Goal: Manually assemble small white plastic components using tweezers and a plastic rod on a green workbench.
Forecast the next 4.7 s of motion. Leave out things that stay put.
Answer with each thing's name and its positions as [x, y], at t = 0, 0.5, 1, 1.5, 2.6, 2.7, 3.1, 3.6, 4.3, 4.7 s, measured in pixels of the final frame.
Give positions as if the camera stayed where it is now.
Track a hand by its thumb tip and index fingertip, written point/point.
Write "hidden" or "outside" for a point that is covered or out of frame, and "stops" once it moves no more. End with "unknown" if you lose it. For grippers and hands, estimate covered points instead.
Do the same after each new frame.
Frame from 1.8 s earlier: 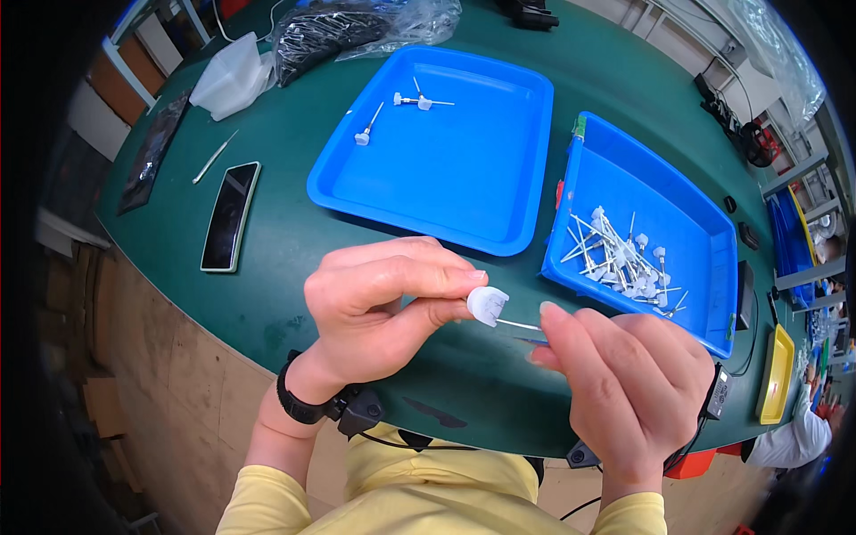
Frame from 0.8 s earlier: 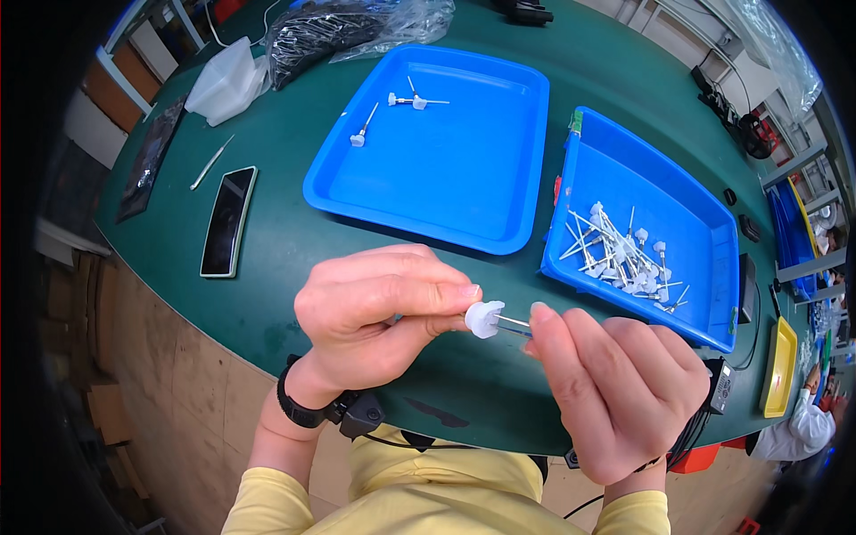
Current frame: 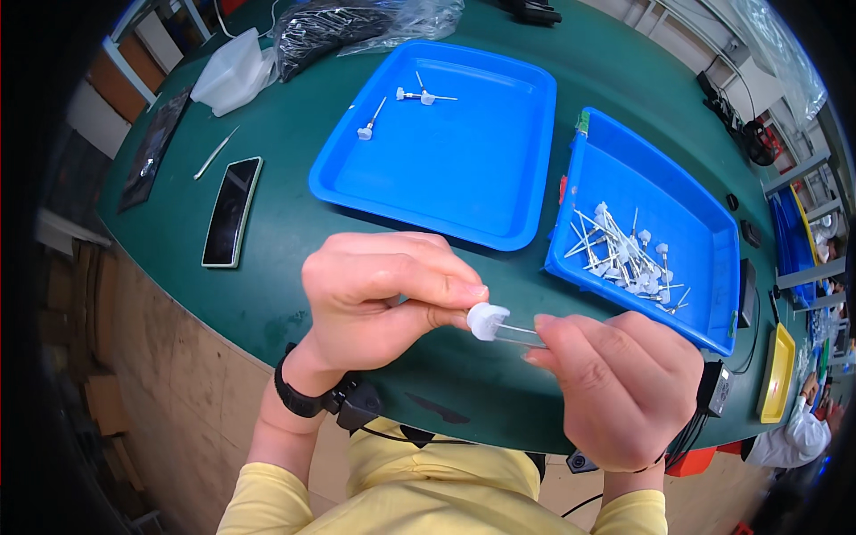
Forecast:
metal tweezers: [531, 337] [532, 354] [529, 352] [531, 338] [514, 324] [510, 323] [526, 355] [509, 335] [553, 340] [538, 334]
white plastic component with stem: [486, 321] [494, 343] [502, 341] [501, 322] [484, 301] [480, 300] [477, 325] [482, 316] [482, 305] [486, 311]
left hand: [475, 311]/[472, 294] [477, 346]/[479, 322] [486, 351]/[492, 319] [482, 318]/[491, 301] [468, 319]/[467, 296] [465, 320]/[465, 296] [462, 338]/[461, 310] [470, 328]/[471, 305] [472, 301]/[478, 284] [476, 312]/[482, 285]
right hand: [550, 340]/[558, 316] [550, 362]/[549, 349] [539, 359]/[545, 344] [546, 347]/[549, 332] [545, 336]/[538, 306] [546, 335]/[537, 301] [546, 371]/[540, 330] [541, 346]/[531, 313] [546, 349]/[551, 320] [541, 345]/[545, 323]

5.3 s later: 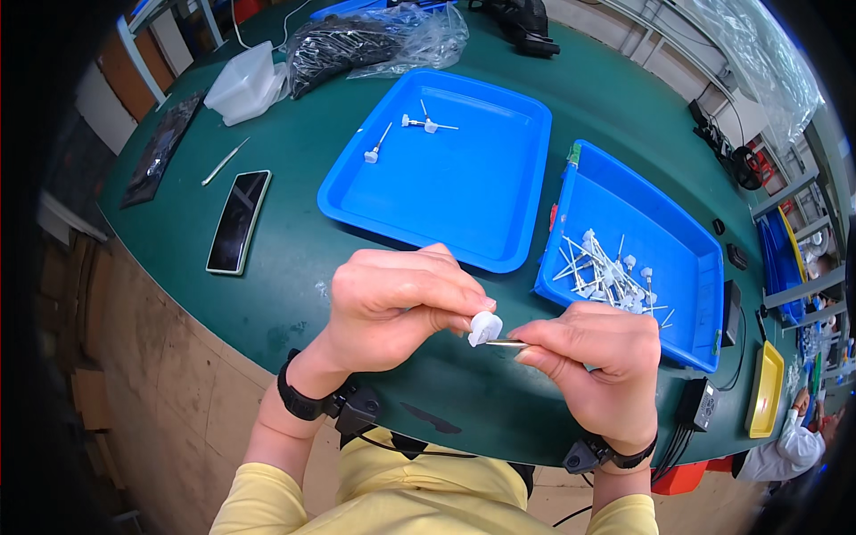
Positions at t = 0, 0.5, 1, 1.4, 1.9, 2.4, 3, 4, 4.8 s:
metal tweezers: [518, 344] [514, 346] [517, 336] [513, 328] [510, 346] [526, 325] [728, 363] [576, 408] [533, 406]
white plastic component with stem: [484, 328] [485, 326] [489, 318] [484, 306] [479, 330] [486, 307] hidden hidden hidden
white plastic component with stem: [429, 124] [429, 124] [429, 124] [429, 124] [429, 124] [429, 124] [429, 124] hidden [485, 332]
left hand: [473, 327]/[483, 305] [473, 323]/[485, 308] [477, 321]/[478, 304] [469, 310]/[480, 302] [464, 324]/[473, 316] [474, 309]/[484, 298] [590, 226]/[605, 194] [473, 146]/[467, 136] [482, 324]/[509, 314]
right hand: [522, 353]/[523, 338] [520, 356]/[520, 338] [538, 343]/[529, 330] [543, 339]/[534, 311] [539, 349]/[530, 324] [559, 340]/[550, 306] [717, 354]/[762, 327] [577, 412]/[588, 397] [535, 407]/[537, 379]

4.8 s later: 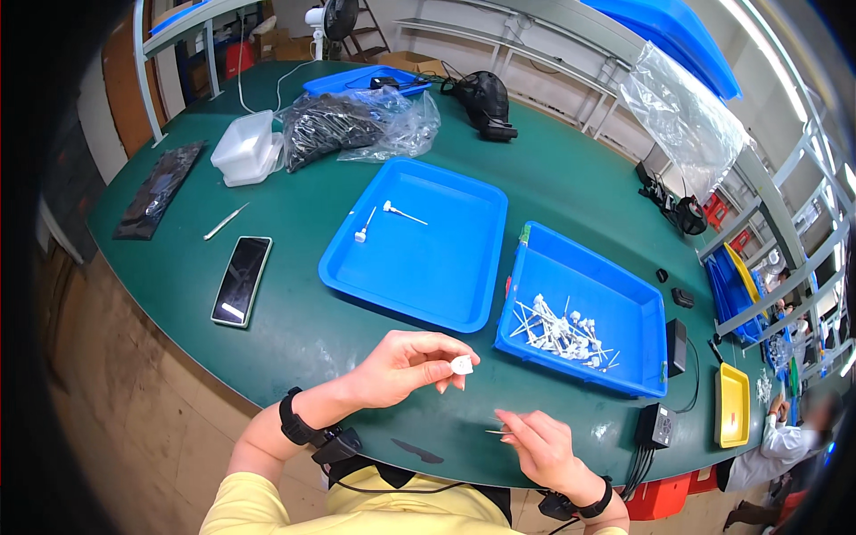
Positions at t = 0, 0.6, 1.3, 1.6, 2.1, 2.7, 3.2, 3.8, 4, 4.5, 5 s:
metal tweezers: [502, 432] [489, 375] [481, 380] [479, 381] [477, 377] [477, 392] [474, 393] [478, 379] [475, 382] [475, 386] [472, 397]
white plastic component with stem: [461, 365] [450, 368] [453, 376] [453, 379] [451, 373] [450, 384] [454, 385] [455, 371] [454, 374] [455, 380] [453, 389]
left hand: [457, 366]/[476, 358] [442, 368]/[451, 360] [447, 367]/[449, 363] [447, 371]/[448, 366] [449, 368]/[446, 359] [434, 377]/[448, 375] [444, 383]/[447, 377] [445, 367]/[447, 359] [442, 367]/[446, 359] [436, 370]/[446, 366] [441, 381]/[455, 382]
right hand: [503, 435]/[502, 409] [505, 386]/[502, 363] [514, 390]/[498, 364] [515, 393]/[496, 365] [510, 383]/[498, 365] [479, 405]/[481, 387] [478, 405]/[479, 390] [494, 388]/[493, 367] [492, 391]/[489, 370] [497, 397]/[490, 380] [488, 407]/[478, 388]

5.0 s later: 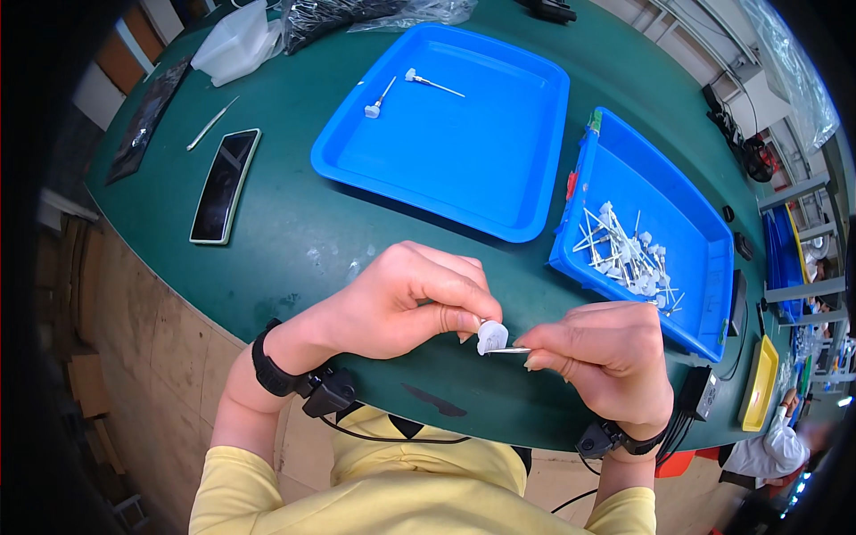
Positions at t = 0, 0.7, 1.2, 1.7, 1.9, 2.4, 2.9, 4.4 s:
metal tweezers: [518, 350] [512, 337] [505, 322] [508, 313] [525, 317] stops
white plastic component with stem: [491, 336] [491, 321] [490, 299] stops
left hand: [474, 322]/[495, 327] [480, 320]/[486, 319] [479, 306]/[504, 303] [485, 294]/[494, 295] [481, 288]/[487, 288] [481, 298]/[486, 289] [477, 285]/[483, 282] [477, 293]/[484, 286]
right hand: [536, 366]/[529, 340] [552, 366]/[527, 327] [539, 341]/[527, 308] [533, 333]/[530, 299] [545, 341]/[541, 303] [550, 334]/[546, 303] [547, 339]/[542, 307] [552, 345]/[547, 311]

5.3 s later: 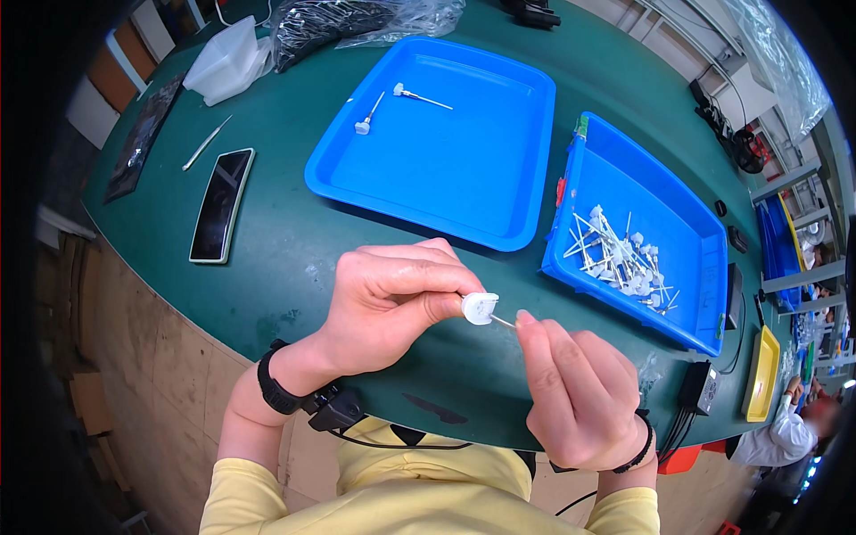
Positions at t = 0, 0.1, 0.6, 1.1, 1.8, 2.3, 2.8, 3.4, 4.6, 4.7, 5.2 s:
metal tweezers: [511, 325] [508, 327] [517, 324] [514, 322] [524, 331] [522, 332] [510, 333] [512, 351] [508, 347] stops
white plastic component with stem: [479, 308] [479, 309] [477, 306] [478, 304] [475, 312] [475, 318] stops
left hand: [473, 310]/[477, 295] [473, 310]/[475, 298] [465, 300]/[478, 292] [472, 307]/[476, 293] [471, 310]/[471, 303] [468, 322]/[468, 307] [472, 320]/[471, 311] [477, 325]/[480, 322] [477, 319]/[480, 321] [477, 321]/[481, 323] [467, 314]/[485, 313]
right hand: [544, 346]/[538, 314] [540, 350]/[535, 315] [546, 345]/[543, 313] [544, 341]/[539, 313] [550, 353]/[550, 322] [550, 347]/[548, 317] [546, 352]/[540, 320] [548, 370]/[535, 335] stops

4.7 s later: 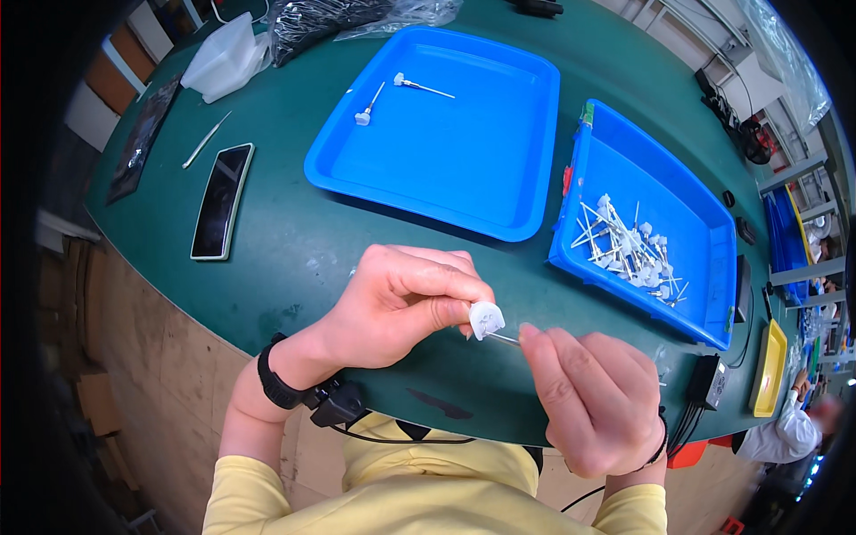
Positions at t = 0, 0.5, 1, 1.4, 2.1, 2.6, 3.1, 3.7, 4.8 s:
metal tweezers: [515, 341] [511, 343] [509, 344] [522, 339] [513, 343] [508, 323] [537, 351] [521, 350] [509, 322]
white plastic component with stem: [486, 318] [483, 315] [485, 326] [480, 311] [481, 324] [483, 307] [471, 316] [482, 330] [483, 299]
left hand: [482, 315]/[486, 317] [472, 307]/[491, 306] [474, 319]/[496, 318] [475, 311]/[477, 308] [473, 319]/[490, 308] [471, 304]/[492, 302] [460, 305]/[472, 307] [474, 319]/[479, 321] [479, 296]/[492, 306]
right hand: [554, 373]/[539, 327] [552, 368]/[537, 327] [545, 365]/[529, 327] [548, 352]/[541, 319] [543, 357]/[529, 319] [537, 333]/[532, 308] [536, 364]/[530, 332] [525, 362]/[523, 345] [547, 334]/[534, 306]

